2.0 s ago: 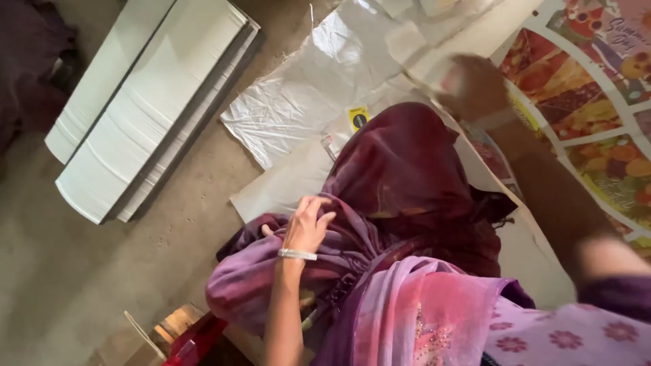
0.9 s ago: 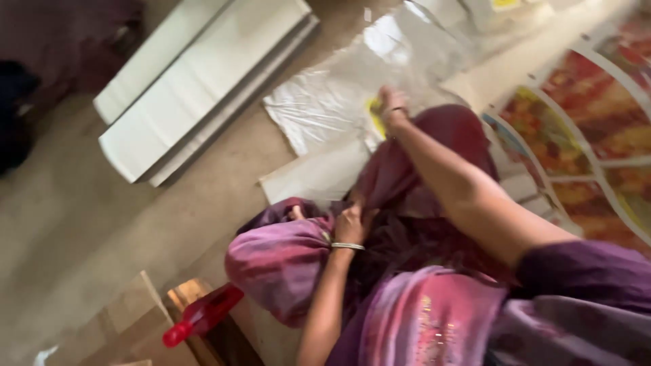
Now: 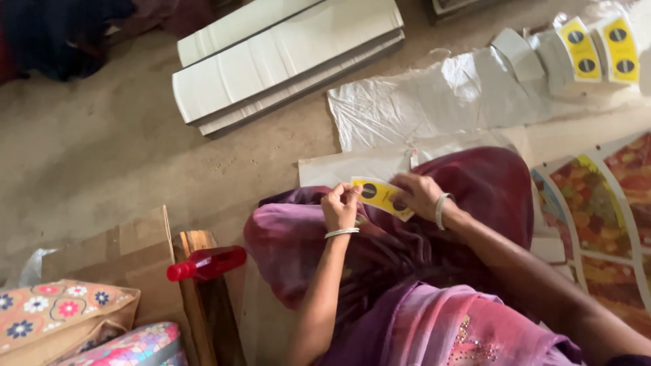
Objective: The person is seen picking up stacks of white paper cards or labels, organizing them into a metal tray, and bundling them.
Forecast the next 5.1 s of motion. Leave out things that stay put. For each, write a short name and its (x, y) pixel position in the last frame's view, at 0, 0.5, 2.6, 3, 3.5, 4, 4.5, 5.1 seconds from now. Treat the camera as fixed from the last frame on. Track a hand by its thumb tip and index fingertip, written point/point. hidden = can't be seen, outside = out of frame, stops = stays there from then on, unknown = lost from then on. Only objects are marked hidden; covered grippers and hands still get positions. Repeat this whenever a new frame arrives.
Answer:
yellow printed paper label: (384, 197) (314, 199) (320, 183) (376, 204) (353, 213) (320, 198) (338, 205) (322, 220)
yellow printed paper label: (519, 54) (519, 54) (477, 63) (367, 175) (316, 207) (297, 215) (310, 220) (278, 251)
left hand: (358, 185)/(354, 190) (301, 186)/(312, 180) (316, 174)/(318, 165) (344, 163)/(374, 162) (308, 162)/(327, 142) (304, 166)/(294, 158) (318, 167)/(311, 151) (314, 172)/(317, 159)
right hand: (392, 194)/(397, 180) (384, 197)/(384, 196) (491, 107)/(485, 95) (391, 187)/(371, 180) (358, 184)/(334, 176) (372, 186)/(360, 196) (358, 198)/(351, 195) (352, 192)/(347, 188)

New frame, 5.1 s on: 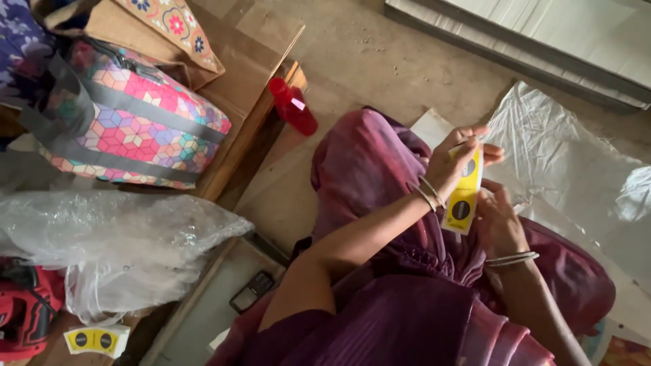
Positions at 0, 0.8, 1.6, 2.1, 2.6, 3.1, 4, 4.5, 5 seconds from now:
yellow printed paper label: (464, 190) (579, 202) (586, 207) (527, 168) outside outside hidden hidden hidden
yellow printed paper label: (464, 190) (579, 202) (586, 207) (527, 168) outside outside hidden hidden hidden
red plastic bottle: (293, 107) (293, 107) (265, 159) (259, 140) stops
black mobile phone: (252, 292) (252, 292) (252, 292) (252, 292) (252, 292) (252, 292) (252, 292) (252, 292) (266, 264)
left hand: (476, 141)/(490, 134) (307, 108)/(279, 100) (260, 142)/(242, 138) (475, 117)/(469, 100) (527, 278)/(565, 242) (517, 277)/(556, 245) (321, 182)/(331, 176) (226, 303)/(220, 296) (269, 276)/(263, 257)
right hand: (484, 189)/(475, 180) (593, 170)/(592, 167) (604, 204)/(605, 203) (529, 179)/(532, 172) outside outside (503, 140)/(504, 139) unknown

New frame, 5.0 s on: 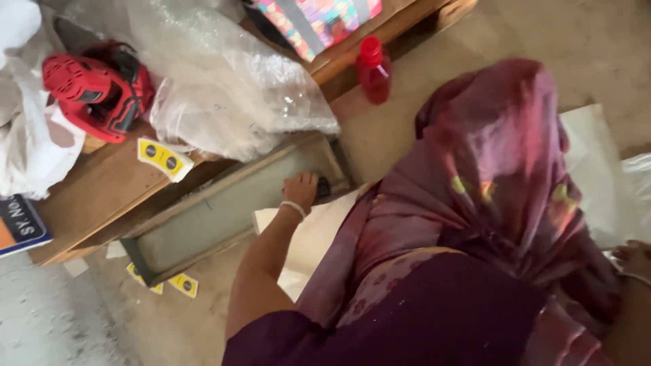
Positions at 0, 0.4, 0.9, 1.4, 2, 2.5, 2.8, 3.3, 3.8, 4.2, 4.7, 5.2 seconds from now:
black mobile phone: (313, 188) (348, 138) outside outside stops
long metal tray: (236, 208) (236, 208) (236, 208) (236, 208) (298, 209) (406, 242) outside outside outside outside outside outside
left hand: (307, 199)/(313, 181) (349, 154)/(356, 121) outside (337, 127)/(342, 119) (269, 184)/(272, 177) unknown

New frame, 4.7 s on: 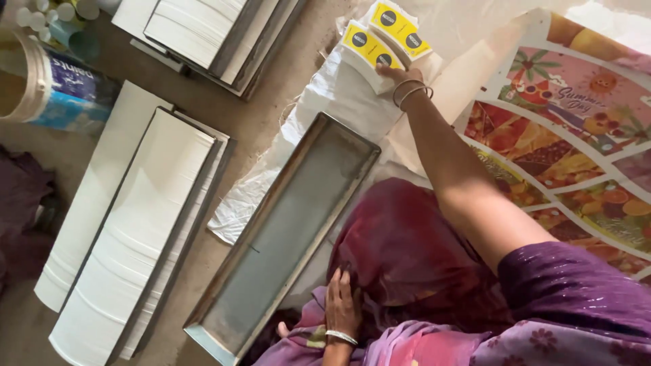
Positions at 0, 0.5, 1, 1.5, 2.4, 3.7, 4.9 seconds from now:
stack of yellow-and-white paper labels: (370, 53) (374, 58) (351, 71) (364, 83) (383, 108) (224, 305) (223, 293)
left hand: (358, 288)/(346, 269) (355, 295)/(348, 274) (359, 291)/(350, 273) (357, 284)/(350, 267) (353, 286)/(349, 268) (238, 296)/(223, 304) (227, 289)/(224, 295)
right hand: (382, 63)/(390, 66) (375, 72)/(386, 66) (358, 92)/(376, 81) (387, 96)/(387, 58) (403, 119)/(411, 73) (261, 311)/(249, 283) (255, 320)/(233, 280)

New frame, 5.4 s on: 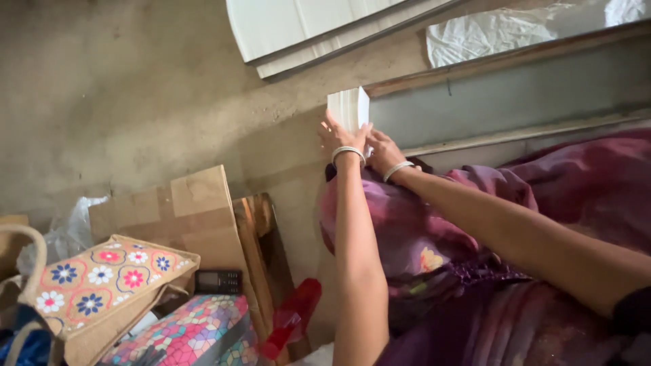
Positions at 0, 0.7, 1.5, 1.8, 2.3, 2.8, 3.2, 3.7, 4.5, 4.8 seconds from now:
stack of yellow-and-white paper labels: (348, 114) (322, 143) (320, 164) stops
stack of yellow-and-white paper labels: outside outside outside outside outside outside (567, 116) (447, 152) (454, 147) (444, 136)
left hand: (366, 124)/(326, 111) (330, 153)/(291, 136) (534, 238)/(545, 201) (530, 237)/(545, 206) (539, 234)/(555, 203) (586, 152)/(571, 111) (522, 110)/(500, 88) (436, 156)/(431, 110) (455, 160)/(422, 105) (421, 146)/(383, 111)
right hand: (364, 159)/(362, 131) (650, 40)/outside outside outside outside outside (539, 131)/(535, 77) (454, 154)/(434, 122) (453, 160)/(462, 120) (466, 145)/(463, 112)

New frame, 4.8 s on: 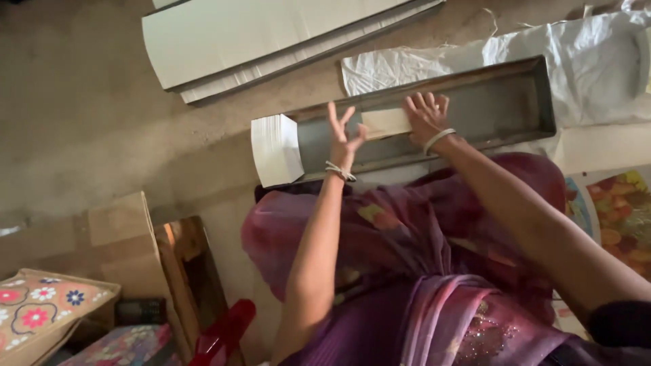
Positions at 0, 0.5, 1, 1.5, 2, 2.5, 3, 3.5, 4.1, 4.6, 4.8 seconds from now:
stack of yellow-and-white paper labels: (277, 149) (277, 149) (277, 149) (277, 149) (277, 149) (277, 149) (277, 149) (277, 166) (272, 161) (263, 166) (259, 173)
stack of yellow-and-white paper labels: (389, 123) (391, 131) (396, 134) (387, 139) (386, 143) (388, 146) (347, 142) (311, 159) (299, 156) (291, 160) (289, 169)
left hand: (368, 134)/(332, 104) (373, 142)/(378, 106) (378, 149)/(368, 111) (372, 153)/(359, 112) (358, 160)/(358, 124) (364, 157)/(370, 120) (265, 163)/(241, 145) (267, 171)/(262, 160) (300, 185)/(283, 143) (290, 181)/(287, 145) (344, 184)/(345, 156)
right hand: (412, 136)/(406, 104) (408, 149)/(397, 118) (410, 142)/(400, 122) (404, 147)/(397, 124) (400, 157)/(396, 127) (406, 159)/(397, 134) (351, 160)/(367, 139) (321, 162)/(335, 152) (312, 178)/(321, 160) (303, 181)/(313, 159) (379, 149)/(381, 143)

